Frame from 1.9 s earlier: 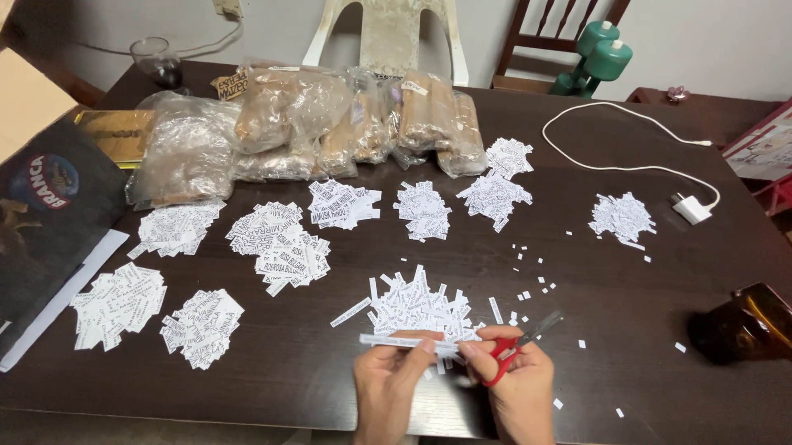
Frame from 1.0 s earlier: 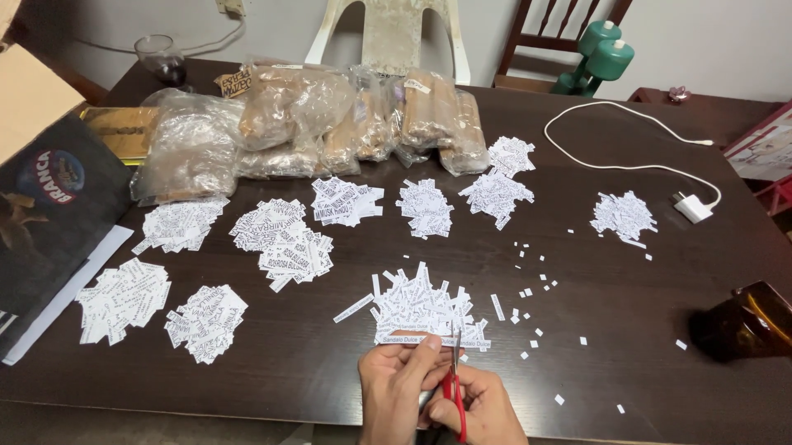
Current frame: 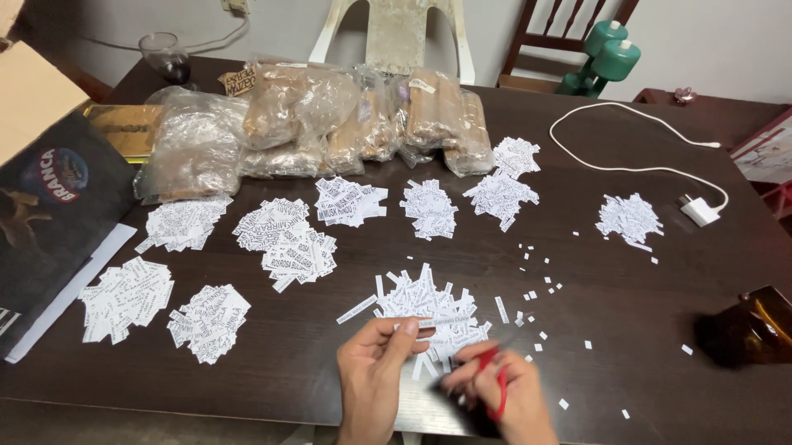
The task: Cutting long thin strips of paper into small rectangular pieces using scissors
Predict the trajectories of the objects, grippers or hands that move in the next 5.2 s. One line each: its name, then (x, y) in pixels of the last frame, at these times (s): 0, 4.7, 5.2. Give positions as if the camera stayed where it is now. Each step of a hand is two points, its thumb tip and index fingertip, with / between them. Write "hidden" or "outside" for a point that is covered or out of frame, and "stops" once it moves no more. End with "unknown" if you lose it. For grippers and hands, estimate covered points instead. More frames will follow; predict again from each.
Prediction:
left hand: (414, 323)/(422, 330) (472, 324)/(441, 246) (572, 383)/(534, 284)

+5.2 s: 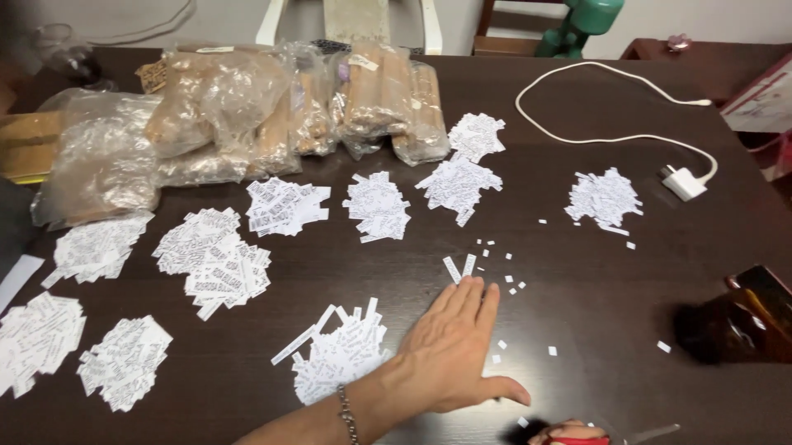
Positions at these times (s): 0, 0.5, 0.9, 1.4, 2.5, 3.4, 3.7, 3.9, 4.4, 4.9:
red-handled scissors: hidden outside outside outside (791, 413) outside stops
pile of narrow paper labels: (340, 356) (340, 356) (340, 356) (352, 374) (353, 332) (340, 316) stops
tiny white paper scraps: (505, 287) (505, 287) (505, 287) (505, 287) (505, 287) (519, 332) (519, 333) (523, 337) (521, 332) (542, 335)
left hand: (531, 401)/(493, 286) (481, 340)/(444, 238) (456, 340)/(435, 248) (397, 427)/(326, 325) (428, 401)/(416, 337) (557, 272)/(548, 222) (582, 289)/(586, 237) (566, 319)/(579, 263) (562, 269)/(582, 229) (521, 374)/(541, 320)

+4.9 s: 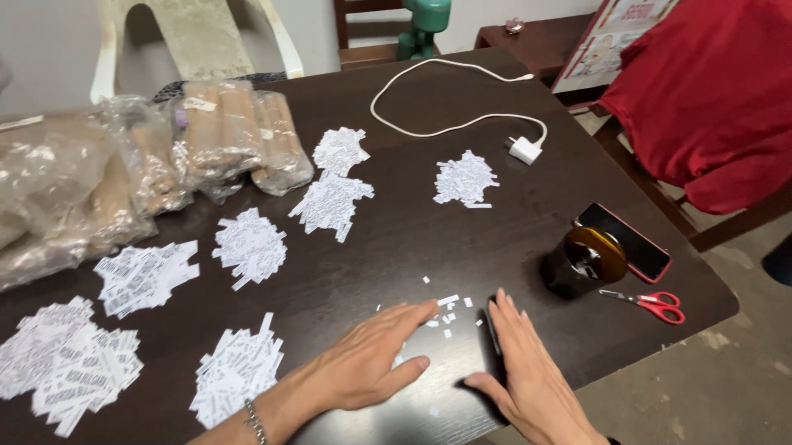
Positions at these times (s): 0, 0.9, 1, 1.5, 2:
left hand: (424, 362)/(434, 304) (384, 337)/(372, 278) (383, 334)/(371, 276) (375, 328)/(365, 275) (372, 328)/(365, 277)
right hand: (465, 379)/(492, 304) (459, 239)/(461, 196) (467, 218)/(470, 175) (498, 226)/(495, 180) (479, 228)/(481, 184)

